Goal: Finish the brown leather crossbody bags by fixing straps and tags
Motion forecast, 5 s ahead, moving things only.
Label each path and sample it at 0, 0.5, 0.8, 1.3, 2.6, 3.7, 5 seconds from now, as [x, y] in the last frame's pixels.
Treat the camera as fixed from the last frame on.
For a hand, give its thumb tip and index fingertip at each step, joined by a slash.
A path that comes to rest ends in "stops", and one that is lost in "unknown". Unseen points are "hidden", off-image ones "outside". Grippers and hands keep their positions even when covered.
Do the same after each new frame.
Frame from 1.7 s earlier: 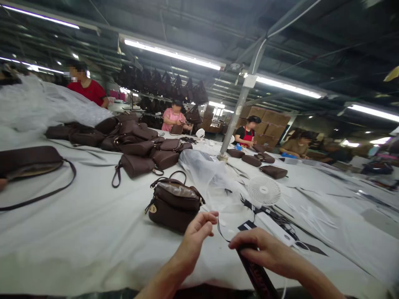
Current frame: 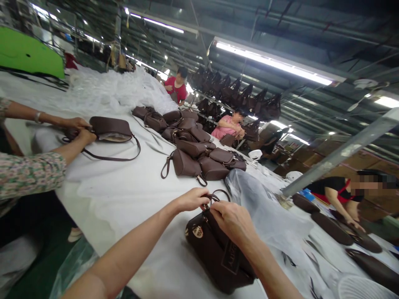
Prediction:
brown leather crossbody bag: [217, 256] [219, 256] [221, 255] [221, 255] [221, 255] [223, 259] [226, 258]
black hang tag with string: [232, 256] [222, 244] [226, 241] [226, 243] [240, 247] [228, 242] [208, 209]
left hand: [209, 204]/[210, 205] [208, 202]/[206, 201] [209, 201]/[210, 199] [208, 210]/[210, 201] [207, 206]/[204, 201] [196, 201]/[197, 201] [197, 206]/[199, 207]
right hand: [214, 208]/[213, 215] [213, 205]/[214, 211] [213, 203]/[212, 208] [211, 204]/[210, 208] [210, 202]/[205, 204] [227, 243]/[219, 240] [212, 211]/[208, 209]

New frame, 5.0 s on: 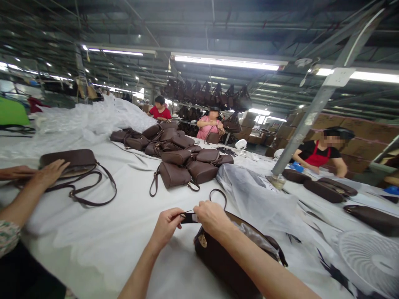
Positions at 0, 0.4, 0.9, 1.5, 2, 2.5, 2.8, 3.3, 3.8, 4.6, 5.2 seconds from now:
brown leather crossbody bag: [231, 262] [235, 264] [238, 264] [237, 263] [238, 262] [237, 262] [237, 263] [252, 262] [243, 252] [256, 268] [255, 267]
black hang tag with string: [189, 218] [192, 224] [196, 226] [194, 232] [202, 232] [152, 218] [194, 239] stops
left hand: [185, 216]/[188, 217] [186, 225]/[188, 224] [187, 223]/[191, 211] [182, 223]/[183, 220] [191, 223]/[195, 222] [143, 210]/[142, 206] [172, 224]/[173, 219] [236, 219]/[240, 201] [231, 209]/[237, 205] [285, 203]/[287, 205] [274, 197]/[272, 200]
right hand: [203, 217]/[199, 216] [211, 224]/[200, 219] [211, 229]/[202, 220] [220, 236]/[206, 220] [218, 234]/[207, 225] [220, 237]/[208, 219] [218, 239]/[207, 230] [247, 219]/[236, 192] [282, 220]/[281, 216] [337, 200]/[323, 197] [386, 196]/[376, 195]

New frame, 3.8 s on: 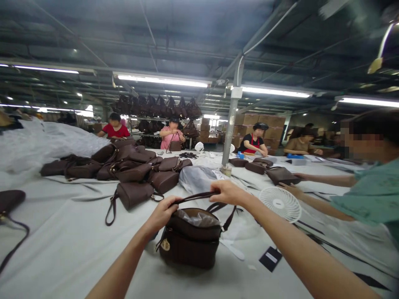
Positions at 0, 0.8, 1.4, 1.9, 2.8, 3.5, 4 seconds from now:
brown leather crossbody bag: [190, 239] [194, 245] [195, 245] [195, 247] [191, 245] [185, 266] [183, 269]
left hand: [178, 207]/[184, 202] [206, 188]/[209, 189] [201, 186]/[202, 188] [207, 184]/[209, 188] [165, 172]/[169, 166] [175, 182]/[182, 181] [193, 190]/[197, 181]
right hand: [213, 201]/[212, 198] [230, 175]/[226, 176] [249, 165]/[247, 166] [225, 158]/[223, 143] unknown

